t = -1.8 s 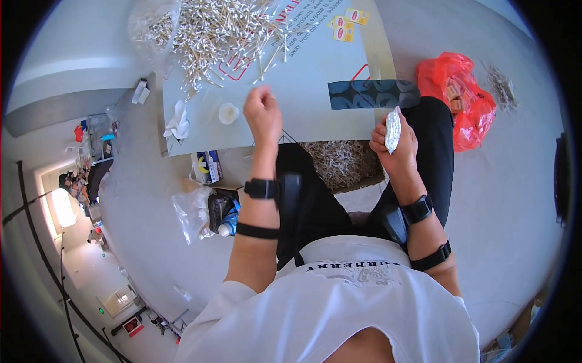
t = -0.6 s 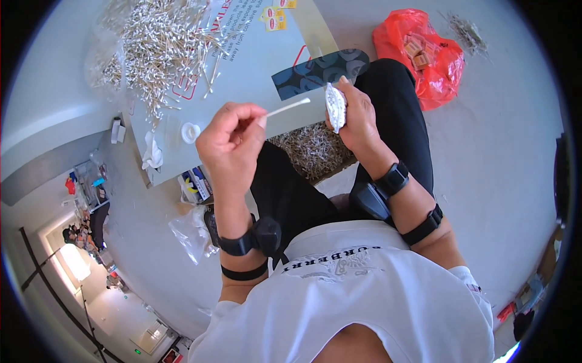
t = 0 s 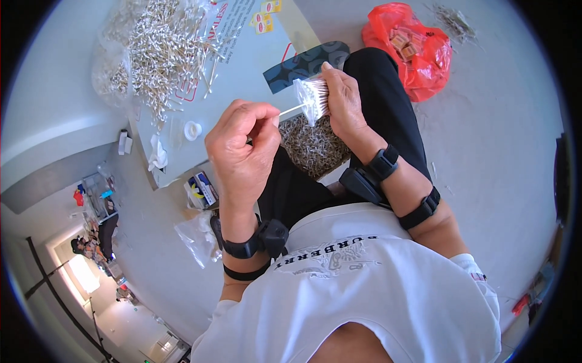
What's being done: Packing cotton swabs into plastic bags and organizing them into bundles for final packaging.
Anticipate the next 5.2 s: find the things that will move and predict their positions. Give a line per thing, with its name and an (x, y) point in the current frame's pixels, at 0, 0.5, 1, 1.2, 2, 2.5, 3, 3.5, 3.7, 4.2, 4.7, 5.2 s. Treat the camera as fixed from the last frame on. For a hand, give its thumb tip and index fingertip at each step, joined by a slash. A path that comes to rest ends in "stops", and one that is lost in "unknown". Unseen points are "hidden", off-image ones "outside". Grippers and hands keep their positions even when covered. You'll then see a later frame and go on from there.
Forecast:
small clear bag filled with cotton swabs: (313, 98) (311, 99) (309, 102) (309, 104) (315, 107) (319, 116) (293, 93) (287, 93) (288, 90) (283, 94) (288, 88) (294, 88)
left hand: (271, 119)/(272, 112) (275, 123)/(277, 116) (295, 118)/(289, 113) (301, 114)/(291, 108) (305, 114)/(297, 96) (306, 115)/(307, 104) (280, 95)/(278, 93) (285, 93)/(281, 92) (283, 89)/(280, 87) (268, 98)/(267, 96) (282, 92)/(280, 89) (284, 93)/(281, 91)
right hand: (327, 64)/(314, 83) (327, 63)/(317, 83) (322, 66)/(311, 87) (322, 66)/(309, 86) (318, 68)/(305, 87) (298, 92)/(297, 113) (307, 85)/(300, 72) (293, 92)/(293, 86) (294, 86)/(296, 82) (291, 86)/(295, 84) (293, 85)/(294, 81) (309, 85)/(308, 80)

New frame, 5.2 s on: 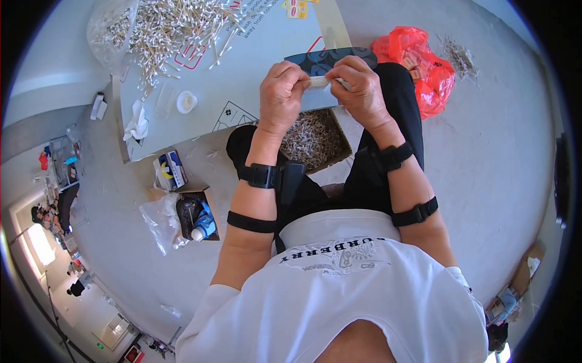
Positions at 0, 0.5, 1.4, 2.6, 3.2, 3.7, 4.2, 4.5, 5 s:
small clear bag filled with cotton swabs: (317, 82) (324, 93) (337, 195) (328, 193) (324, 176) (323, 167) (332, 151) (333, 146) (333, 121)
left hand: (304, 83)/(303, 81) (321, 122)/(316, 117) (361, 216)/(357, 193) (305, 189)/(327, 186) (335, 182)/(330, 161) (330, 173)/(325, 152) (312, 145)/(312, 147) (313, 136)/(312, 142) (316, 116)/(315, 120)
right hand: (334, 83)/(335, 78) (329, 88)/(320, 91) (338, 189)/(334, 169) (343, 178)/(324, 140) (351, 174)/(349, 163) (353, 160)/(350, 158) (355, 138)/(356, 139) (357, 126)/(358, 131) (328, 127)/(329, 115)

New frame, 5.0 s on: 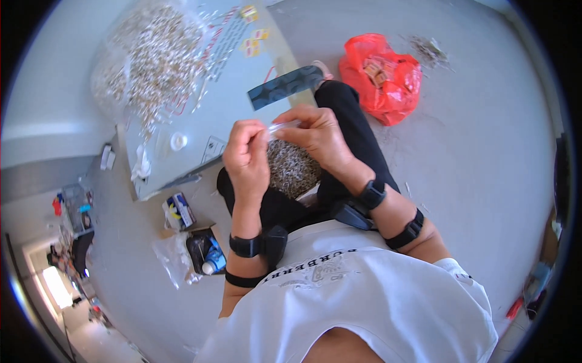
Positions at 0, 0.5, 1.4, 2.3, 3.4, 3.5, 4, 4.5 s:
small clear bag filled with cotton swabs: (280, 130) (276, 117) hidden hidden hidden hidden hidden hidden
empty clear plastic bag: hidden hidden hidden hidden (135, 141) (145, 130) (279, 131) (284, 124)
left hand: (263, 128)/(264, 132) (270, 118)/(269, 115) (236, 122)/(234, 118) (185, 144)/(183, 147) (143, 145)/(143, 145) (158, 134)/(158, 134) (283, 129)/(279, 134) (277, 121)/(276, 117)
right hand: (278, 136)/(278, 126) (279, 116)/(284, 113) (389, 54)/(391, 54) (280, 115)/(280, 117) (285, 117)/(286, 120) (280, 118)/(281, 121) (285, 122)/(287, 130) (292, 128)/(299, 129)

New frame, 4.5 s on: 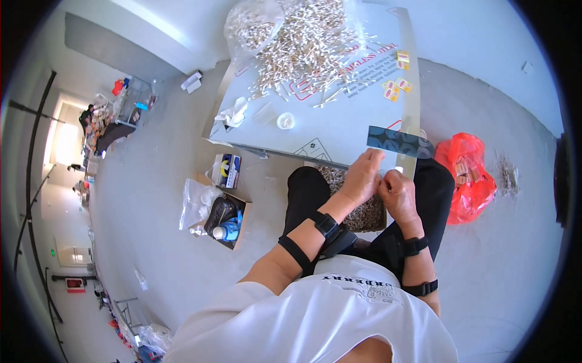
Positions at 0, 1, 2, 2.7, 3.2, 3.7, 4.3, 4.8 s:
empty clear plastic bag: (386, 172) (443, 150) (423, 149) stops
small bunch of cotton swabs: hidden hidden hidden (318, 91) (346, 113) (349, 117) stops
left hand: (379, 165)/(380, 161) (431, 141)/(434, 138) (407, 134)/(406, 134) (323, 108)/(317, 98) (333, 126)/(334, 119) (339, 122)/(342, 115) (396, 188)/(400, 163) (400, 200)/(406, 177)
right hand: (387, 179)/(391, 183) (434, 155)/(431, 156) (403, 158)/(405, 165) (387, 154)/(391, 161) (362, 114)/(361, 107) (362, 129)/(364, 126) (381, 113)/(381, 116) (394, 122)/(394, 122)

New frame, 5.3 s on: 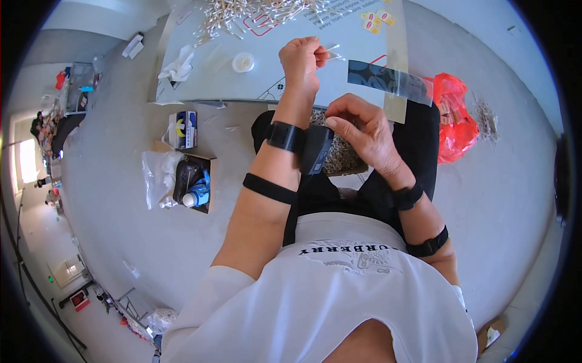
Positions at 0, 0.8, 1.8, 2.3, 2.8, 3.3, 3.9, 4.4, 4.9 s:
small bunch of cotton swabs: (333, 54) (333, 54) (333, 54) (329, 51) (336, 57) (336, 57) (332, 57) (337, 63) (336, 65)
left hand: (317, 37)/(317, 40) (330, 66)/(329, 63) (302, 72)/(297, 61) (321, 68)/(322, 58) (335, 74)/(328, 47) (334, 69)/(329, 45) (318, 54)/(306, 38) (301, 51)/(296, 34) (285, 28)/(285, 24)
right hand: (326, 125)/(330, 118) (313, 143)/(321, 122) (355, 73)/(359, 68) (339, 52)/(338, 53) (320, 24)/(326, 23) (344, 51)/(345, 52) (351, 52)/(348, 42) (359, 58)/(358, 50) (354, 60)/(355, 58)

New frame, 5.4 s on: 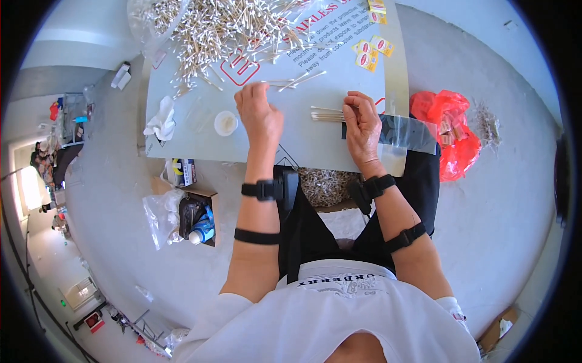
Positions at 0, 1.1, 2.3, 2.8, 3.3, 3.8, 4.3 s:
a few loose cotton swabs: (303, 79) (299, 80) (314, 90) stops
single cotton swab: (280, 85) (289, 83) (320, 105) stops
left hand: (267, 101)/(270, 88) (277, 89)/(278, 78) (263, 88)/(269, 87) (273, 85)/(269, 87) (295, 65)/(290, 49) (302, 71)/(280, 52) (297, 70)/(279, 51)
right hand: (347, 106)/(349, 102) (320, 80)/(318, 67) (350, 106)/(353, 99) (351, 112)/(355, 105) (345, 75)/(351, 64) (324, 50)/(324, 46) (328, 59)/(330, 58)

